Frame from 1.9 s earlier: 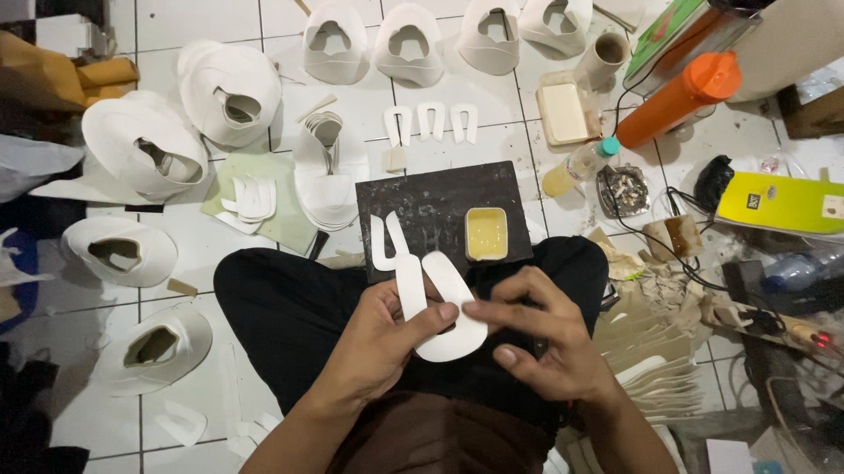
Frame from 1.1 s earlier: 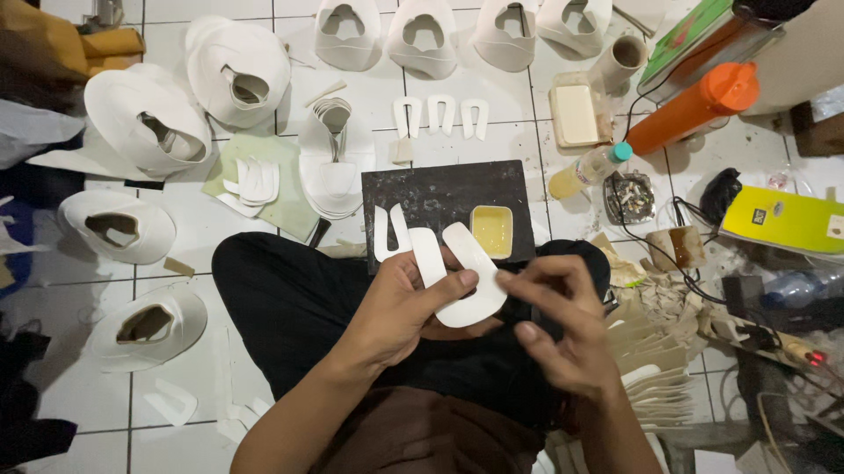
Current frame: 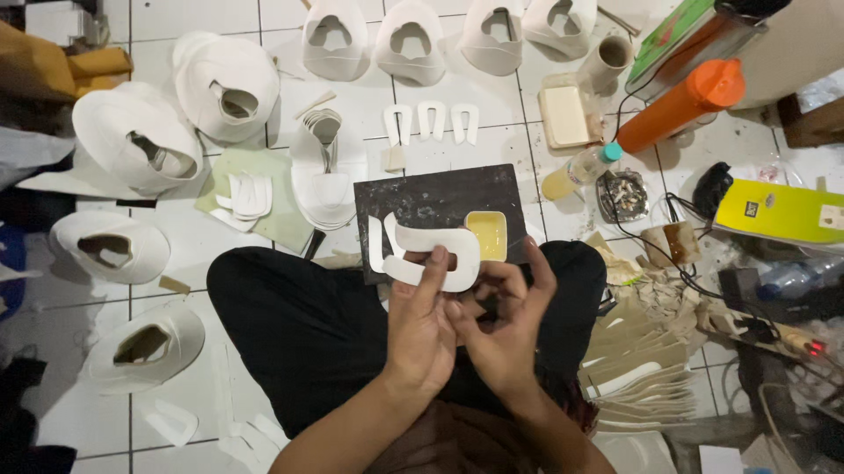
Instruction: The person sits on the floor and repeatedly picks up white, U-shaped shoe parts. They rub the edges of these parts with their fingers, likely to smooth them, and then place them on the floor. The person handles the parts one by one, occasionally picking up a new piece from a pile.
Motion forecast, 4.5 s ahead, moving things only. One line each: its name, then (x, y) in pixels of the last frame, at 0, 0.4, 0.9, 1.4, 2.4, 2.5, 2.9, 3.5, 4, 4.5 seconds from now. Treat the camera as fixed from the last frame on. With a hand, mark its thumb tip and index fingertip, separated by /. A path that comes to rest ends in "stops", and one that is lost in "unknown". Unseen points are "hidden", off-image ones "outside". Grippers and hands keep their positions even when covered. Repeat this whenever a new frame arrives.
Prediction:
white U-shaped shoe part: (435, 257) (461, 298) (419, 290) (421, 291) (443, 327) (445, 319) (440, 292) (436, 289) (441, 279) (430, 271)
left hand: (439, 251)/(438, 239) (438, 303)/(421, 221) (435, 284)/(435, 268) (439, 292)/(438, 282) (463, 311)/(460, 309) (464, 302)/(458, 304) (449, 273)/(450, 269) (452, 289)/(452, 276) (462, 310)/(458, 289) (448, 287)/(441, 275)
right hand: (453, 304)/(531, 247) (480, 307)/(585, 224) (471, 260)/(488, 237) (484, 265)/(493, 265) (513, 330)/(477, 315) (513, 325)/(478, 303) (473, 324)/(484, 281) (501, 338)/(487, 271) (478, 318)/(501, 285) (468, 326)/(465, 278)

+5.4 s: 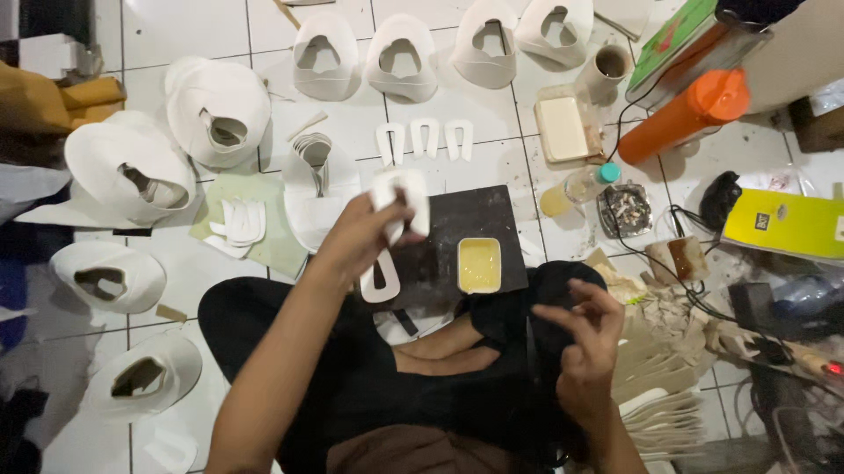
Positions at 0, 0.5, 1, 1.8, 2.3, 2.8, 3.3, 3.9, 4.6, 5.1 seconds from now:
white U-shaped shoe part: (400, 201) (493, 144) stops
white U-shaped shoe part: (378, 278) (378, 278) (378, 278) (376, 279) (354, 269) (366, 265) (369, 262) (363, 269) (373, 274) (175, 348)
left hand: (415, 211)/(408, 196) (501, 148)/(494, 141) (467, 157)/(461, 145) (396, 289)/(368, 265) (355, 270)/(345, 264) (374, 297)/(379, 259) (357, 273)/(350, 268) (347, 278)/(346, 274) (376, 294)/(380, 288) (168, 369)/(153, 365)
right hand: (578, 346)/(541, 307) (572, 292)/(563, 276) (507, 257)/(502, 241) (515, 258)/(532, 224) (454, 283)/(475, 263) (468, 286)/(483, 259) (476, 294)/(485, 272) (471, 294)/(483, 268) (469, 304)/(481, 269) (483, 302)/(491, 275)

